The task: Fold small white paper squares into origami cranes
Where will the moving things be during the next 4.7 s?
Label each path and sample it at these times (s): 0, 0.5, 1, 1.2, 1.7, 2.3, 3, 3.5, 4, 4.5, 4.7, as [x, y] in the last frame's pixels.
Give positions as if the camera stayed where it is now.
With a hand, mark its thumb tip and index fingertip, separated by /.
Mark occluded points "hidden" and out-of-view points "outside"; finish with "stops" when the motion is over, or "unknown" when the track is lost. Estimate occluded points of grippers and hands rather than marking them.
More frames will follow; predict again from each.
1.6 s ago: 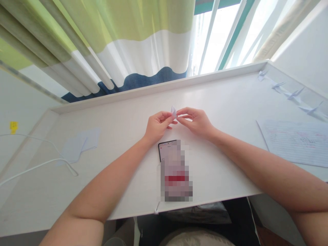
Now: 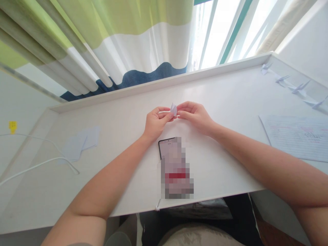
left hand: [177, 112]/[170, 111] [178, 113]/[172, 112] [176, 109]/[174, 114] [179, 114]/[174, 115] [175, 109]/[174, 115] [178, 111]/[176, 116] [178, 112]/[176, 117] [178, 113]/[178, 117] [179, 114]/[176, 115] [180, 115]/[179, 116] [180, 115]/[179, 114]
right hand: [175, 113]/[177, 111] [174, 113]/[176, 117] [176, 111]/[178, 115] [176, 110]/[179, 114] [173, 116]/[176, 114] [172, 117]/[177, 117] [177, 117]/[176, 121] [176, 116]/[177, 119] [173, 115]/[178, 116] stops

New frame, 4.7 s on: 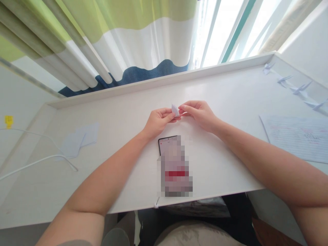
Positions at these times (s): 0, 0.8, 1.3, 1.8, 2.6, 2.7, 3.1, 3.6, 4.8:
left hand: [180, 113]/[179, 112] [181, 115]/[180, 114] [182, 116]/[180, 115] [181, 115]/[174, 113] [181, 111]/[176, 119] [180, 111]/[175, 119] [181, 111]/[176, 118] [178, 112]/[176, 113] [178, 110]/[175, 113]
right hand: [178, 108]/[179, 112] [176, 113]/[179, 118] [176, 116]/[178, 117] [179, 115]/[178, 118] [175, 116]/[177, 117] [175, 115]/[177, 117] stops

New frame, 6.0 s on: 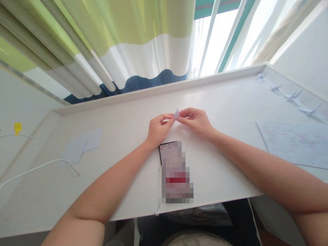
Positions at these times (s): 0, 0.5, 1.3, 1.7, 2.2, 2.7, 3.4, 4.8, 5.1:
small white origami paper crane: [176, 115] [176, 116] [176, 116] [174, 116] [177, 117] [177, 120] [177, 119] [180, 120] [179, 121]
left hand: [177, 118]/[175, 120] [178, 118]/[171, 116] [179, 120]/[173, 113] [178, 120]/[174, 115] [179, 119]/[177, 116] [180, 121]/[179, 120] [182, 124]/[178, 118] [184, 126]/[181, 120] [184, 125]/[180, 121]
right hand: [175, 118]/[177, 117] [175, 119]/[175, 119] [175, 120]/[177, 119] [176, 118]/[177, 115] [176, 118]/[176, 114] [177, 123]/[179, 122] [178, 119]/[180, 117] [182, 122]/[185, 122] [183, 122]/[183, 121]

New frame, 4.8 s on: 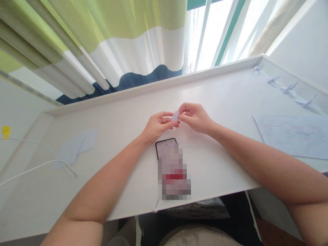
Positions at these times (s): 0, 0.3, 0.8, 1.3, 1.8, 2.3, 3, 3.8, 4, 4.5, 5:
left hand: [180, 122]/[176, 117] [180, 122]/[176, 118] [180, 123]/[176, 118] [179, 122]/[175, 118] [179, 121]/[175, 117] [179, 120]/[174, 116] [178, 118]/[172, 116] [179, 119]/[172, 117] [179, 119]/[172, 117] [178, 118]/[171, 117] [174, 113]/[170, 116]
right hand: [178, 119]/[180, 119] [178, 118]/[179, 118] [179, 117]/[179, 119] [177, 117]/[179, 119] [177, 116]/[179, 117] [177, 117]/[179, 119] [177, 116]/[177, 119] [174, 116]/[176, 117] stops

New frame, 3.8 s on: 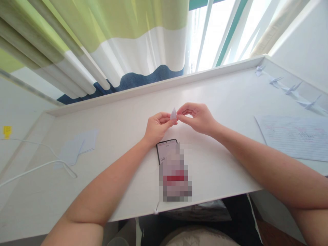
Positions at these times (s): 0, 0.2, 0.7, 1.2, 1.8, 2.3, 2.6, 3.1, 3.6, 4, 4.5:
left hand: [180, 120]/[174, 118] [180, 120]/[173, 118] [180, 119]/[172, 118] [175, 114]/[172, 117] [177, 115]/[174, 117] [179, 117]/[174, 121] [178, 116]/[174, 120] [177, 117]/[172, 120] [177, 117]/[173, 119] [176, 115]/[173, 118] [176, 117]/[173, 109]
right hand: [175, 117]/[177, 118] [175, 117]/[178, 118] [175, 116]/[178, 118] [174, 115]/[176, 116] [177, 115]/[176, 117] [178, 116]/[181, 122] [179, 116]/[180, 120] [173, 116]/[177, 118] [172, 117]/[179, 115] [174, 117]/[180, 115] [174, 115]/[175, 110]

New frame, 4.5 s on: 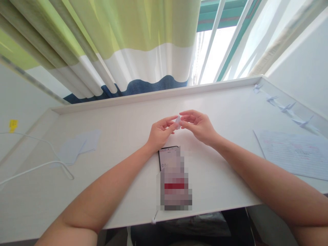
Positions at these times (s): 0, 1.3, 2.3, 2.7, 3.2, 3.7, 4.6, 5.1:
left hand: [181, 124]/[178, 116] [178, 126]/[176, 119] [182, 127]/[173, 121] [182, 127]/[177, 119] [180, 126]/[179, 124] [181, 127]/[179, 124] [179, 125]/[175, 131] [179, 124]/[178, 125]
right hand: [178, 123]/[179, 118] [180, 127]/[178, 132] [177, 127]/[177, 121] [177, 127]/[175, 123] [177, 126]/[177, 127] [175, 127]/[178, 126] [178, 124]/[178, 124] [179, 124]/[182, 124]

